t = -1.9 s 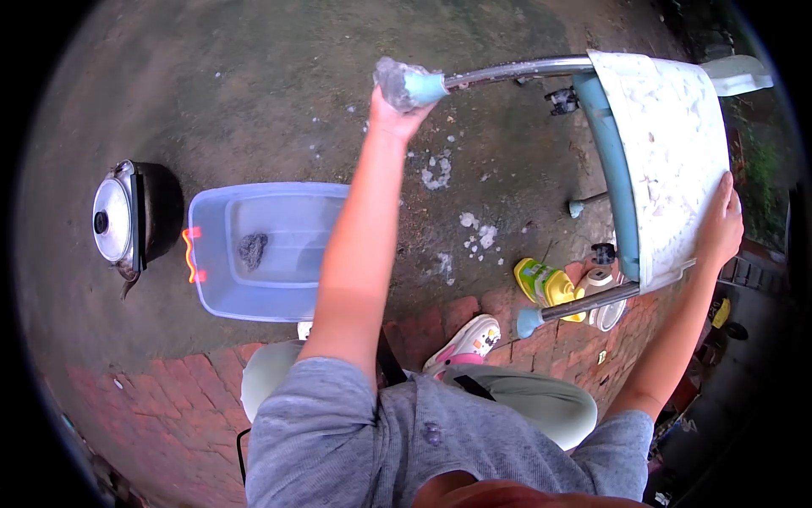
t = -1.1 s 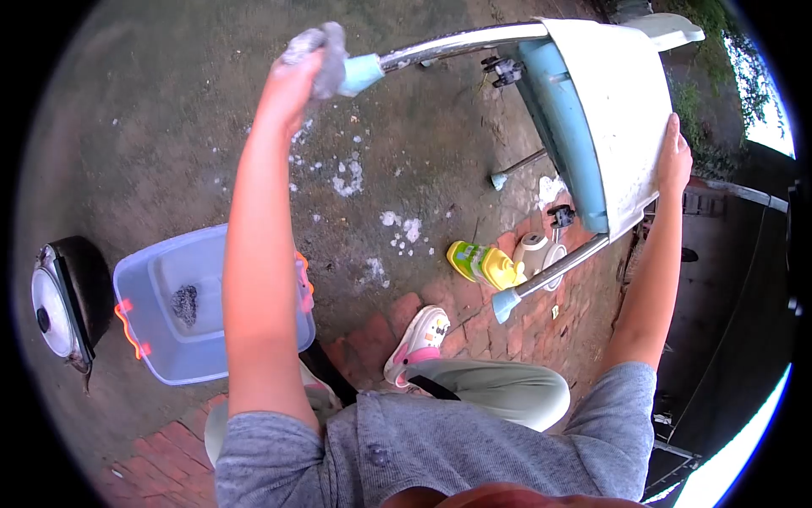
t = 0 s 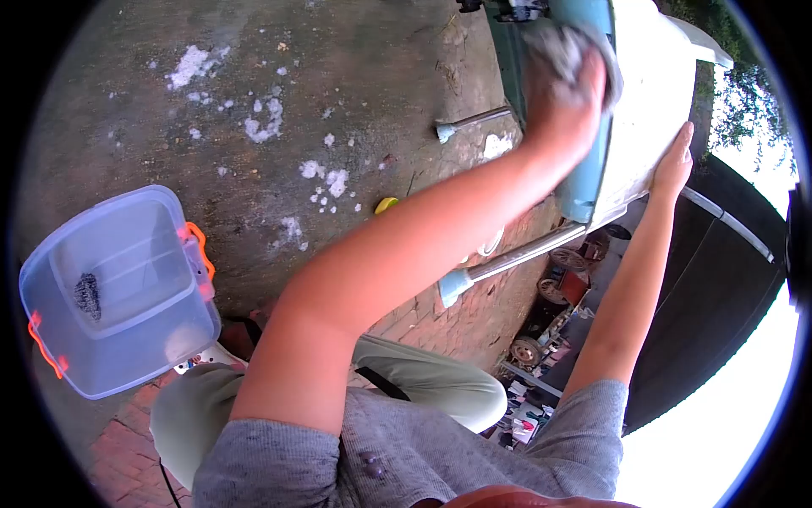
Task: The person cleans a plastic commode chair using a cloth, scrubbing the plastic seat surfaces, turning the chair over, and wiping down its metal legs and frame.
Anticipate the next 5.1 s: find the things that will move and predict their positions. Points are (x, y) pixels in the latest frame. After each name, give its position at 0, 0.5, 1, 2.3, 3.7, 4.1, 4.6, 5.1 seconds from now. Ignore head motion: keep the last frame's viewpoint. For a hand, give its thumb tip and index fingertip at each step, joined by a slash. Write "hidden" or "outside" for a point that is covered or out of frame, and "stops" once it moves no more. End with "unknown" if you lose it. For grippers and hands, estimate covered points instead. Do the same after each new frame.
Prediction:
white plastic chair with metal legs: (622, 114) (610, 109) (580, 116) (364, 76) (414, 19) outside outside outside
gray cleaning cloth: (577, 61) (563, 185) (531, 161) (242, 232) hidden hidden hidden (617, 177)
left hand: (595, 60)/(577, 50) (563, 215)/(560, 205) (546, 167)/(549, 154) (251, 197)/(273, 169) outside unknown
right hand: (688, 125)/(668, 130) (688, 121)/(671, 125) (665, 144)/(654, 143) (570, 120)/(587, 114) (551, 155)/(552, 140) (528, 212)/(540, 167) (538, 266)/(527, 230) (616, 190)/(629, 166)

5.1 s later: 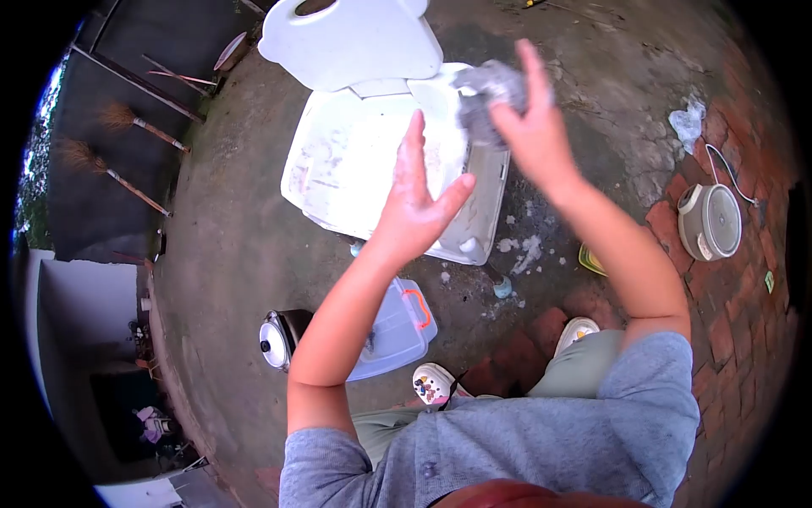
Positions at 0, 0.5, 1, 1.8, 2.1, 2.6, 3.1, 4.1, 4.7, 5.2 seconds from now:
gray cleaning cloth: (487, 97) (496, 96) (412, 31) (425, 49) (433, 52) (422, 47) (486, 129) (490, 114) (509, 110) (501, 142)
left hand: (471, 180)/(413, 117) (480, 135)/(440, 111) outside outside outside outside (478, 110)/(444, 66) (476, 103)/(439, 80) unknown
right hand: (500, 103)/(517, 54) (464, 59)/(470, 50) (412, 47)/(425, 13) (436, 50)/(432, 23) (443, 48)/(438, 32) (433, 32)/(428, 18) (477, 163)/(472, 131) (494, 79)/(502, 73) (491, 119)/(502, 109) (489, 149)/(499, 137)

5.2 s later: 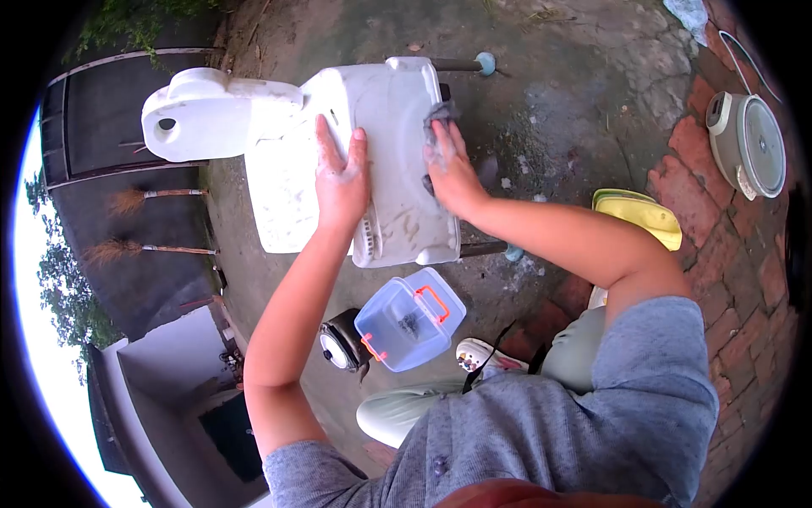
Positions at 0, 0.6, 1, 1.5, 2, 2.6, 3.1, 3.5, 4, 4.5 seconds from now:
gray cleaning cloth: (439, 130) (430, 103) (430, 96) (442, 140) (415, 98) (373, 161) (370, 171) (375, 203) (442, 238) (476, 257)
left hand: (360, 133)/(319, 121) (355, 133)/(319, 122) (341, 131)/(319, 121) (344, 129)/(319, 120) (348, 126)/(321, 119) (329, 127)/(317, 116) (321, 130)/(319, 117) (319, 130)/(335, 127) (334, 181)/(335, 162) (456, 278)/(456, 275)
right hand: (425, 148)/(437, 122) (406, 98)/(422, 72) (402, 84)/(415, 62) (412, 82)/(418, 64) (373, 56)/(377, 58) (359, 204)/(367, 161) (393, 211)/(378, 190) (401, 232)/(379, 223) (424, 289)/(428, 275) (519, 260)/(519, 258)

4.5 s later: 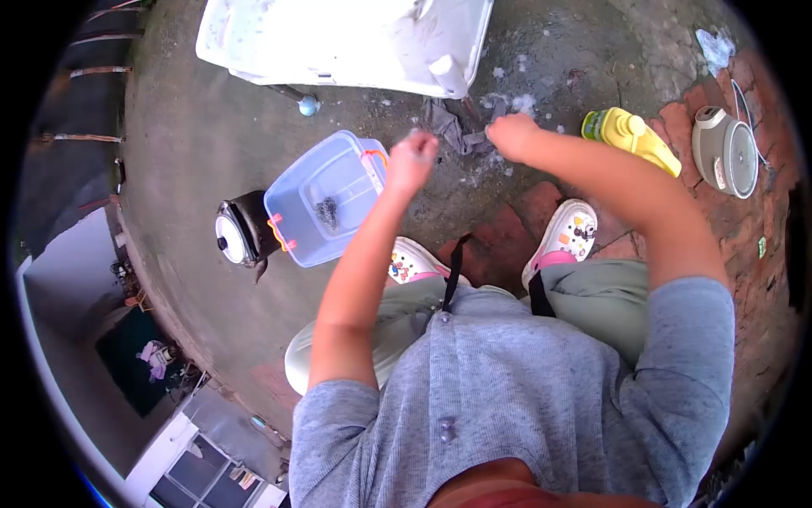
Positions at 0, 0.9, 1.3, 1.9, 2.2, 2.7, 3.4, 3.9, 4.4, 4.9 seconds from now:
gray cleaning cloth: (457, 127) (456, 139) (486, 99) (434, 53) (437, 53) (443, 45) (460, 23) (463, 25) (471, 16) (471, 27)
left hand: (432, 140)/(430, 139) (426, 122)/(431, 121) (459, 122)/(462, 122) (397, 40)/(379, 19) (407, 28)/(383, 0) (404, 18)/outside (425, 13)/outside stops
right hand: (508, 143)/(506, 142) (483, 141)/(478, 129) (481, 36)/(464, 37) (434, 11)/(445, 6) outside outside outside outside outside outside

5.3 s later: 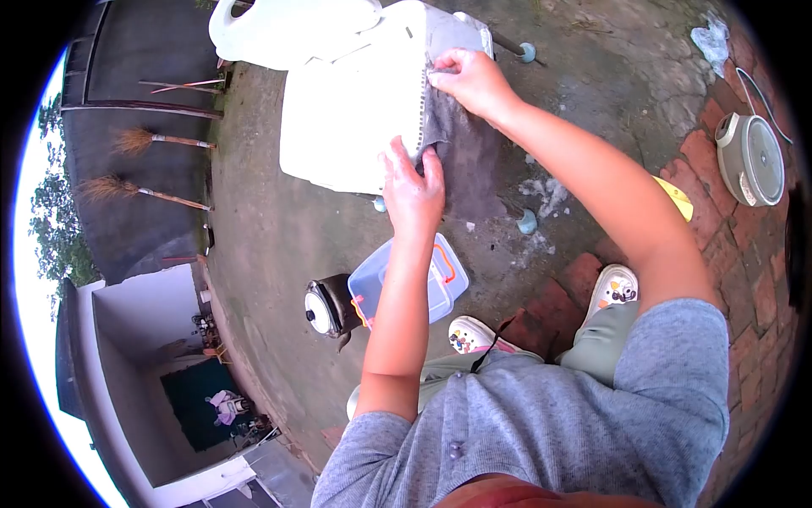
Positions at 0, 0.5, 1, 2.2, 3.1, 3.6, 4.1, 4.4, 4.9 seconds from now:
gray cleaning cloth: (462, 150) (461, 172) (463, 166) (452, 156) (470, 184) (478, 149) (486, 180) (513, 207) (512, 182)
left hand: (426, 151)/(396, 140) (421, 159)/(396, 135) (420, 154)/(398, 136) (426, 157)/(390, 132) (428, 195)/(420, 185) (430, 148)/(402, 122) (441, 113)/(392, 81) stops
right hand: (429, 78)/(435, 69) (426, 127)/(436, 126) (427, 97)/(430, 85) (403, 96)/(401, 87) (490, 144)/(498, 149) (450, 176)/(463, 150) (477, 150)/(481, 127) (491, 196)/(490, 180) (495, 182)/(492, 172)

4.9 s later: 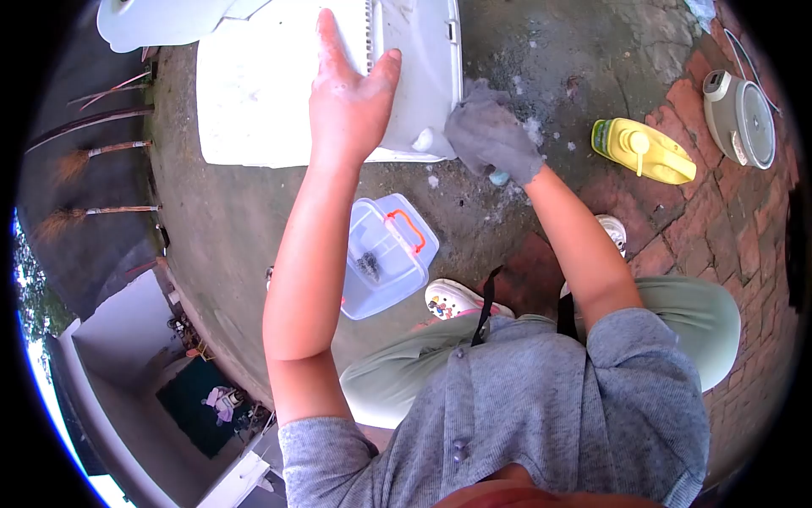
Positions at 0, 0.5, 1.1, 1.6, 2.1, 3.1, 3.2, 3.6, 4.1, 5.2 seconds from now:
gray cleaning cloth: (490, 135) (478, 132) (449, 156) (443, 159) (441, 153) (469, 169) (470, 172) (466, 170) (498, 160) (491, 119)
right hand: (468, 136)/(463, 125) (445, 123)/(460, 78) (413, 138)/(439, 97) (419, 122)/(442, 86) (420, 125)/(429, 98) (445, 148)/(457, 117) (446, 148)/(458, 119) (450, 150)/(457, 134) (475, 146)/(470, 153) (476, 101)/(471, 95)

